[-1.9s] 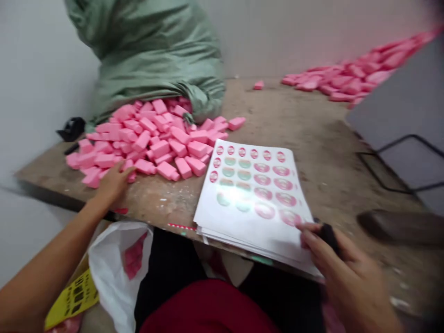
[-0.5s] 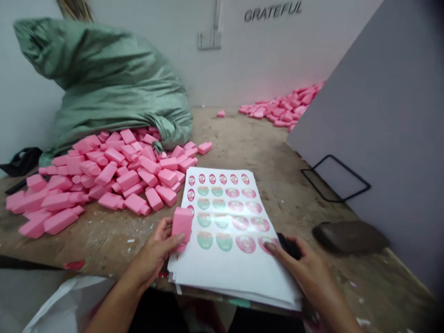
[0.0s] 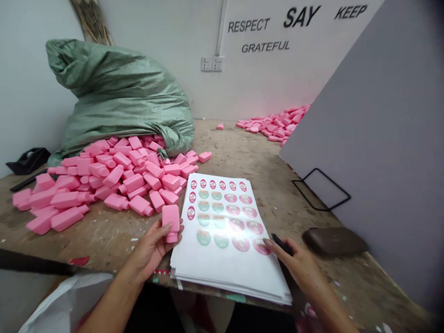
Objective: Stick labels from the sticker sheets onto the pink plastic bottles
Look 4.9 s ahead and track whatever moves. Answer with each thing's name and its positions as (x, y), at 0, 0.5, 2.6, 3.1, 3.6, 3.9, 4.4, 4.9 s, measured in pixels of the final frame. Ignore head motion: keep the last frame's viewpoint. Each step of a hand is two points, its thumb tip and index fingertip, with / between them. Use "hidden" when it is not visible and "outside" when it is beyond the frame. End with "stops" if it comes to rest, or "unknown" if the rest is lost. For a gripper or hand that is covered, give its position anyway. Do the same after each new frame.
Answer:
pink plastic bottle: (171, 222) (176, 225) (177, 228) (208, 227) (213, 227) (216, 230) stops
partly used sticker sheet: (223, 227) (226, 228) (237, 163) (239, 167) stops
black craft knife: (281, 244) (285, 244) (253, 183) (248, 246) (249, 258) stops
left hand: (174, 224)/(173, 215) (180, 226)/(176, 214) (186, 218)/(174, 214) (214, 226)/(209, 218) (219, 222)/(214, 216) (221, 223)/(217, 220) stops
right hand: (264, 240)/(271, 246) (267, 241)/(270, 242) (252, 177)/(254, 174) (243, 239)/(239, 243) (242, 252)/(239, 255) stops

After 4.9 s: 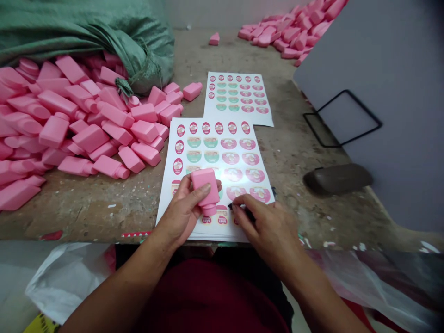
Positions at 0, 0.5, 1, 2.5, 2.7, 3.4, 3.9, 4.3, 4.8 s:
pink plastic bottle: (205, 191) (205, 191) (204, 190) (215, 211) (212, 217) (207, 220) (208, 222) (207, 217) (213, 224)
black craft knife: (243, 212) (243, 212) (240, 211) (253, 200) (255, 195) (246, 211) (245, 217) stops
pink and cream label: (236, 217) (236, 217) hidden (216, 206) (213, 211) (207, 215) (211, 220) (211, 218) (217, 223)
left hand: (211, 184)/(205, 175) (211, 184)/(205, 176) (208, 181)/(204, 174) (228, 203)/(218, 189) (225, 208)/(216, 195) (196, 193)/(205, 189) (202, 196)/(206, 190) (200, 201)/(201, 187) (207, 204)/(205, 192)
right hand: (235, 204)/(233, 209) (235, 205)/(233, 208) (228, 205)/(237, 211) (233, 189)/(235, 196) (232, 193)/(234, 194) (234, 208)/(227, 205) (231, 212)/(222, 209) (222, 217)/(221, 207) (225, 213)/(229, 222)

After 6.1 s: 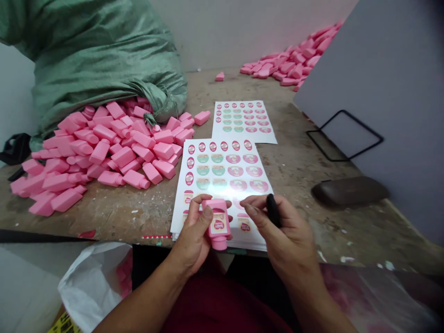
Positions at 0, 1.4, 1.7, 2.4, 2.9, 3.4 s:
black craft knife: (273, 211) (266, 210) (253, 217) (251, 214) (247, 215) (243, 216)
pink and cream label: (219, 221) (242, 226) (231, 225) (230, 223) stops
left hand: (213, 203)/(209, 200) (212, 204)/(212, 200) (213, 201)/(214, 198) (214, 200)/(216, 198) (218, 207)/(216, 197) (224, 213)/(218, 197)
right hand: (243, 206)/(247, 210) (240, 211)/(250, 220) (230, 217)/(235, 213) (231, 210)/(238, 194) (233, 212)/(235, 196) (232, 212)/(231, 195)

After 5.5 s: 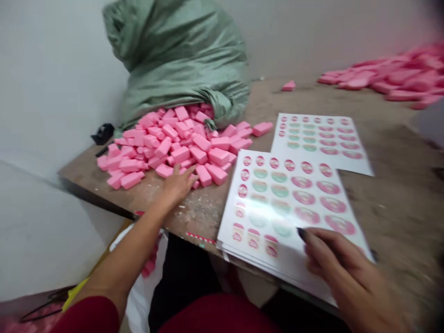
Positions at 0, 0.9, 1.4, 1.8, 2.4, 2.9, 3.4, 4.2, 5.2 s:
pink plastic bottle: (189, 177) (261, 218) (262, 219) (262, 219) (261, 220) (259, 219) (259, 218) (259, 220) (288, 244)
black craft knife: (305, 237) (307, 254) (307, 255) (306, 255) (306, 256) (305, 256) (291, 248) (316, 255) (332, 255)
pink and cream label: (271, 246) (271, 246) (271, 246) (271, 246) (271, 246) hidden hidden hidden (301, 247)
left hand: (195, 176)/(195, 172) (279, 216)/(266, 206) (279, 217)/(266, 207) (278, 218)/(265, 208) (280, 217)/(265, 207) (273, 212)/(262, 205) (269, 209)/(261, 204) (270, 212)/(261, 205) (267, 210)/(278, 215)
right hand: (302, 238)/(298, 236) (302, 245)/(292, 247) (301, 244)/(294, 248) (297, 244)/(292, 248) (297, 246)/(291, 247) (293, 247)/(289, 247) (280, 243)/(281, 245) (291, 247)/(291, 241) (302, 240)/(301, 228)

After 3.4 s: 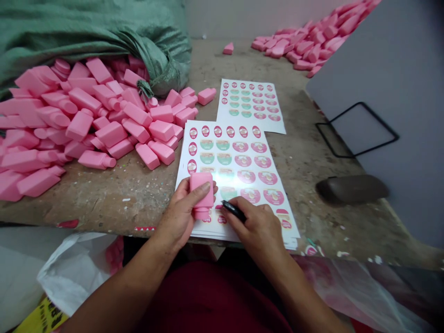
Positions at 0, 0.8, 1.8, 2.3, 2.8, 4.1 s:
pink plastic bottle: (202, 194) (202, 196) (225, 215) (222, 212) (219, 209) (117, 251)
black craft knife: (234, 210) (251, 212) (260, 212) (256, 210) (247, 208) (250, 203)
pink and cream label: hidden hidden (233, 215) (230, 212) (228, 206) (120, 255)
left hand: (211, 182)/(206, 177) (212, 185)/(206, 179) (206, 185)/(220, 185) (207, 183)/(216, 181) (231, 202)/(216, 183) (133, 265)/(131, 228)
right hand: (225, 209)/(226, 210) (232, 212)/(232, 205) (238, 206)/(238, 193) (235, 204)/(236, 192) (238, 205)/(231, 188) (226, 202)/(225, 200)

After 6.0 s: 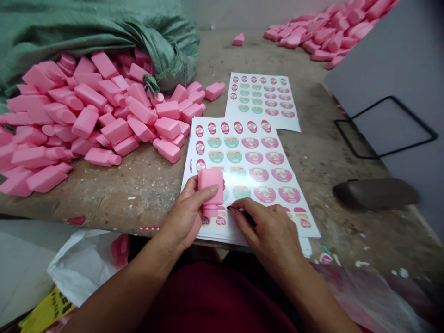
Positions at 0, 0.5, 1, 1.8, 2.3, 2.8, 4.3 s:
pink plastic bottle: (211, 191) (209, 190) (210, 190) (208, 190) (206, 188) (204, 188) (238, 223)
black craft knife: (244, 214) (245, 214) (242, 212) (244, 210) (247, 213) (242, 214) (280, 215)
pink and cream label: (221, 217) (221, 217) (221, 217) (221, 217) (221, 217) (221, 217) (251, 227)
left hand: (218, 185)/(213, 177) (215, 183)/(212, 175) (217, 184)/(213, 177) (215, 183)/(211, 174) (211, 182)/(208, 174) (209, 182)/(208, 174) (225, 191)/(231, 187)
right hand: (236, 206)/(233, 211) (237, 207)/(234, 210) (234, 205)/(231, 207) (235, 207)/(230, 208) (233, 208)/(231, 203) (228, 212)/(229, 205) (255, 212)/(268, 206)

